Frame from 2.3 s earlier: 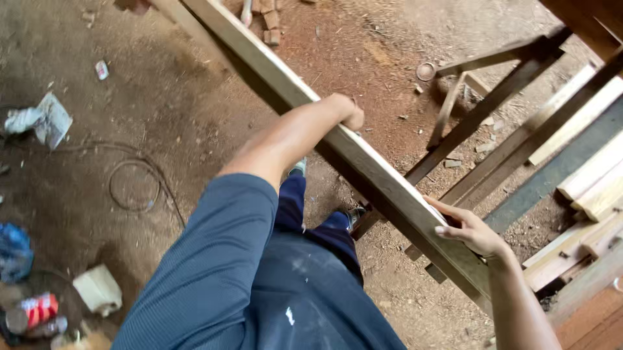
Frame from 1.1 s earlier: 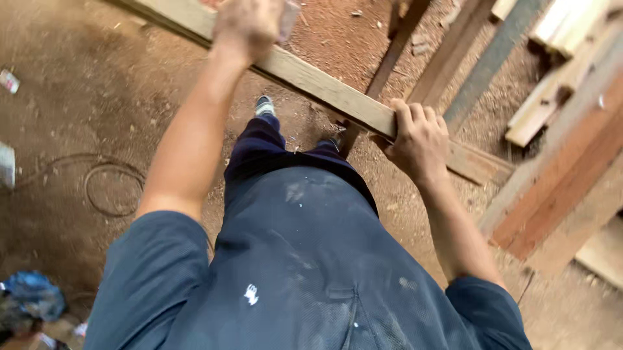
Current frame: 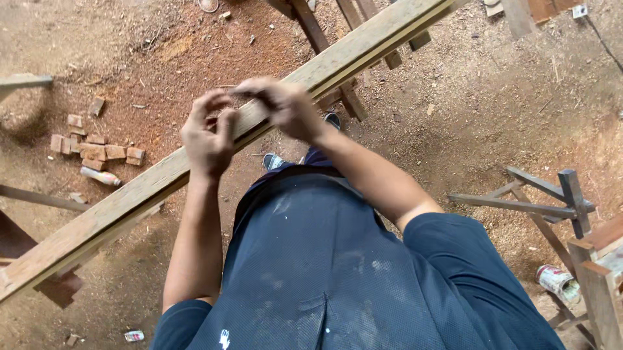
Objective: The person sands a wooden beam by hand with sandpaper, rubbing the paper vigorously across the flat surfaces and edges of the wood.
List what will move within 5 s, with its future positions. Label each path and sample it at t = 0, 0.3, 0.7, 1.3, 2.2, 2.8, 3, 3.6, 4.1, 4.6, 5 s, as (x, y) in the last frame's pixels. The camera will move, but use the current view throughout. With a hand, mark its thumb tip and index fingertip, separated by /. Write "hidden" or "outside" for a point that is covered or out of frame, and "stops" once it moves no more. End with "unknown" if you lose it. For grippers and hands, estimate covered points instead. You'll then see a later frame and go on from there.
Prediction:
long wooden beam: (238, 124) (253, 116) (252, 113) (257, 110) (252, 114) (255, 114) (255, 114) (262, 118) (269, 126) (293, 123) (300, 119)
folded piece of sandpaper: (238, 97) (379, 45) (401, 41) (418, 42) (346, 83) (393, 50) (335, 90) (381, 61) (398, 62) (443, 43) (441, 46)
left hand: (234, 110)/(217, 92) (279, 130)/(253, 103) (277, 125)/(248, 102) (278, 130)/(241, 109) (283, 122)/(253, 98) (280, 125)/(253, 102) (280, 126)/(255, 100) (273, 133)/(250, 108) (266, 147)/(248, 117) (411, 71)/outside (402, 49)/(409, 16)
right hand: (252, 94)/(242, 85) (382, 43)/(370, 36) (396, 43)/(388, 32) (428, 23)/(434, 20) (359, 63)/(361, 69) (409, 26)/(400, 40) (352, 75)/(348, 86) (398, 45)/(391, 56) (419, 46)/(409, 55) (452, 31)/(454, 31) (457, 32)/(457, 40)

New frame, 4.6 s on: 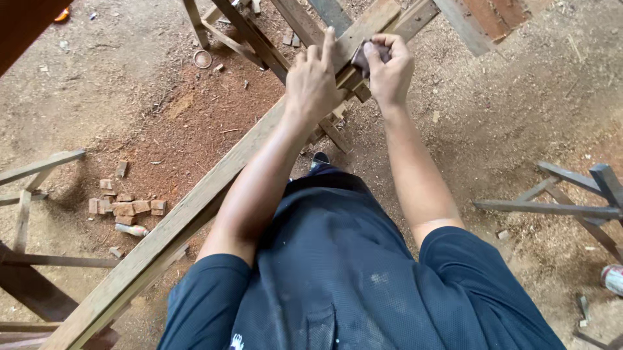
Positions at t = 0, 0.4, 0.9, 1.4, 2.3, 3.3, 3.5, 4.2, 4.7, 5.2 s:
long wooden beam: (234, 165) (242, 159) (242, 156) (239, 154) (237, 153) (211, 151) (201, 166) (235, 163) (232, 165) (226, 168)
folded piece of sandpaper: (366, 56) (369, 58) (361, 66) (381, 42) (390, 37) (360, 30) (402, 38) (363, 73) (348, 79) (324, 100)
left hand: (340, 90)/(327, 26) (326, 72)/(322, 42) (319, 69)/(321, 42) (318, 68)/(319, 45) (317, 72)/(316, 42) (278, 127)/(252, 91) (274, 134)/(258, 112) (268, 123)/(259, 121) (262, 125)/(258, 121) (263, 123)/(259, 121)
right hand: (371, 44)/(373, 43) (380, 41)/(381, 49) (372, 52)/(373, 61) (401, 14)/(393, 26) (379, 42)/(375, 52) (353, 24)/(350, 20) (387, 29)/(396, 28) (359, 80)/(356, 81) (350, 76)/(347, 89) (348, 79)/(345, 87)

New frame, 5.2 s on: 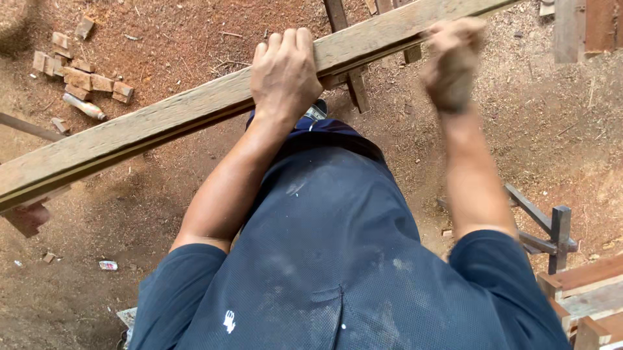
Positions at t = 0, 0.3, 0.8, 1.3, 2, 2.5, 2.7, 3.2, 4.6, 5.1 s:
long wooden beam: (243, 89) (253, 85) (249, 85) (253, 88) (220, 95) (219, 68) (232, 61) (237, 56) (238, 42) (245, 40)
folded piece of sandpaper: (387, 52) (366, 60) (331, 72) (339, 62) (351, 47) (424, 3) (403, 12) (393, 7) (359, 25) (376, 15)
left hand: (305, 52)/(302, 48) (305, 51)/(303, 41) (303, 51)/(300, 43) (295, 59)/(299, 52) (316, 102)/(306, 26) (150, 93)/(148, 94) (178, 82)/(160, 80) (186, 82)/(170, 76) (162, 76)/(166, 68) (206, 68)/(161, 62)
right hand: (425, 38)/(418, 46) (331, 83)/(333, 91) (349, 63)/(353, 70) (356, 71)/(359, 78) (342, 39)/(347, 27) outside outside outside (355, 15)/(352, 16) (374, 2)/(372, 0)

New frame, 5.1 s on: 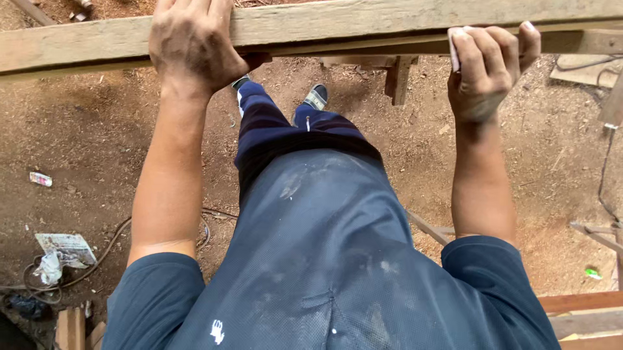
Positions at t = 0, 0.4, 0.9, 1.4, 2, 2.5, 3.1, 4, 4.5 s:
long wooden beam: (321, 23) (342, 16) (334, 15) (326, 15) (332, 21) (332, 21) (331, 27) (302, 15) (326, 56)
folded piece of sandpaper: (455, 49) (363, 58) (314, 62) (276, 70) (291, 69) (284, 72) (282, 85) (368, 8) (429, 65)
left hand: (268, 37)/(222, 12) (202, 26)/(211, 23) (214, 23)/(211, 26) (203, 26)/(217, 21) (209, 27)/(222, 22) (218, 20)/(227, 29) (220, 32)/(228, 30) (261, 67)/outside (160, 57)/(168, 55)
right hand: (459, 36)/(457, 33) (366, 36)/(363, 32) (317, 49)/(317, 47) (291, 51)/(289, 59) (298, 46)/(290, 46) (300, 51)/(297, 47) (283, 65)/(286, 64) (360, 1)/outside (425, 45)/(428, 43)

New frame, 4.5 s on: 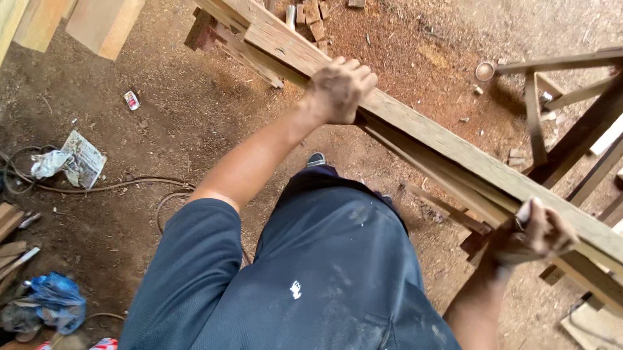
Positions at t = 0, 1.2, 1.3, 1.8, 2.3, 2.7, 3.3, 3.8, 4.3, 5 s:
long wooden beam: (462, 160) (499, 165) (497, 166) (494, 158) (488, 157) (495, 166) (500, 163) (509, 176) (496, 183) (476, 170)
folded piece of sandpaper: (525, 214) (452, 163) (448, 163) (446, 162) (399, 137) (468, 183) (494, 186) (426, 155) (367, 128) (405, 154)
left hand: (351, 86)/(356, 89) (340, 77)/(337, 73) (335, 71)/(338, 72) (341, 71)/(342, 69) (323, 68)/(330, 69) (341, 78)/(340, 79) (343, 76)/(339, 76) (346, 86)/(353, 83) (355, 95)/(360, 90) (277, 87)/(266, 44)
right hand: (530, 199)/(532, 199) (452, 154)/(455, 153) (460, 158)/(464, 158) (463, 147)/(464, 150) (407, 133)/(408, 128) (459, 165)/(470, 168) (465, 152)/(472, 154) (436, 151)/(431, 152) (376, 126)/(372, 124) (401, 146)/(407, 146)

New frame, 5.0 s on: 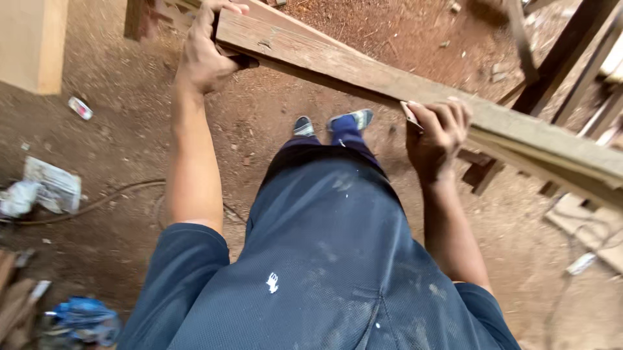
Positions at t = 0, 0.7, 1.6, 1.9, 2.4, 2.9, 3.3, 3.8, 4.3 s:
long wooden beam: (492, 122) (426, 111) (443, 115) (470, 108) (465, 113) (502, 129) (505, 127) (502, 122) (489, 122)
folded piece of sandpaper: (412, 115) (203, 31) (365, 95) (534, 158) (378, 90) (461, 115) (467, 112) (520, 111) (603, 133)
left hand: (258, 63)/(235, 13) (248, 40)/(239, 5) (249, 53)/(237, 10) (234, 59)/(222, 7) (227, 46)/(212, 13) (387, 114)/(379, 66) (418, 137)/(429, 76) (439, 118)/(429, 90) (433, 125)/(420, 86)
right hand: (406, 107)/(413, 105) (228, 31)/(222, 27) (360, 85)/(372, 94) (525, 147)/(535, 155) (361, 100)/(387, 62) (461, 114)/(483, 91) (445, 120)/(483, 92) (474, 136)/(526, 109) (565, 159)/(568, 140)

